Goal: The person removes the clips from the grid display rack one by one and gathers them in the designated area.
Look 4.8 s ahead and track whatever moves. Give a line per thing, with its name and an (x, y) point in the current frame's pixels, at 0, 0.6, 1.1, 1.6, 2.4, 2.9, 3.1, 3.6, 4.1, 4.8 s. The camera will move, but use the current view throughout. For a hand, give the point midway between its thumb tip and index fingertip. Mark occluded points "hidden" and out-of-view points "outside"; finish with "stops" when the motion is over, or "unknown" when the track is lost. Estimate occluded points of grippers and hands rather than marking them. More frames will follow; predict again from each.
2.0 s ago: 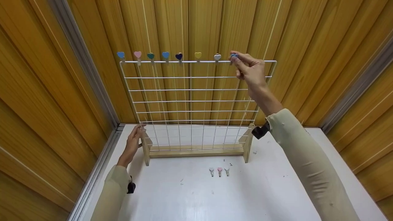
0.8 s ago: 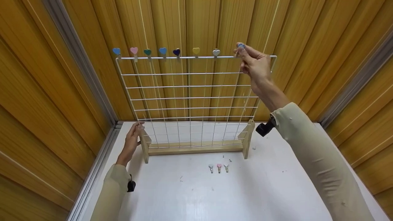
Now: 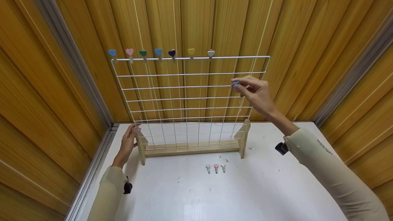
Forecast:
light blue heart clip: (235, 85) (232, 113) (227, 146) (222, 153) (224, 159) (225, 163) (227, 163) (229, 165) stops
right hand: (237, 86) (234, 116) (229, 147) (225, 155) (225, 162) (227, 165) (230, 164) (231, 166) (230, 165) (233, 156)

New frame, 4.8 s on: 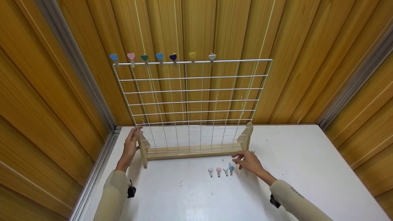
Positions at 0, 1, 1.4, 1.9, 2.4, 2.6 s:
right hand: (236, 160) (220, 95) (220, 66) (215, 60) stops

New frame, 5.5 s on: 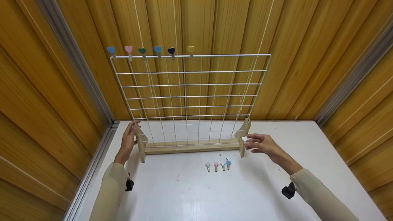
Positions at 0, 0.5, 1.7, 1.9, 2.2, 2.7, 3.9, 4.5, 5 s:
white heart clip: (245, 141) (237, 164) stops
right hand: (249, 143) (239, 163) (236, 165) (237, 164) (240, 163) (237, 155) (206, 97) (200, 58) (194, 51)

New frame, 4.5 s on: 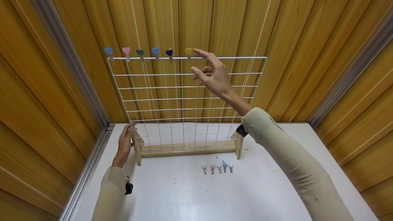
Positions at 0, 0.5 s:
right hand: (197, 60) (191, 53)

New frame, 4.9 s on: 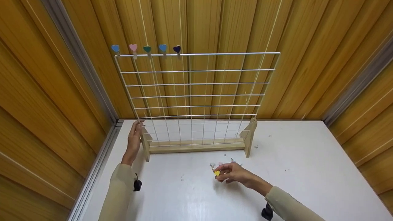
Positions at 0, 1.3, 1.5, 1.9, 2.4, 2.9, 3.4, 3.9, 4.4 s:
right hand: (219, 177) (217, 183) (216, 183) (216, 181) (218, 179) (213, 156) (209, 122) (202, 82) (181, 50)

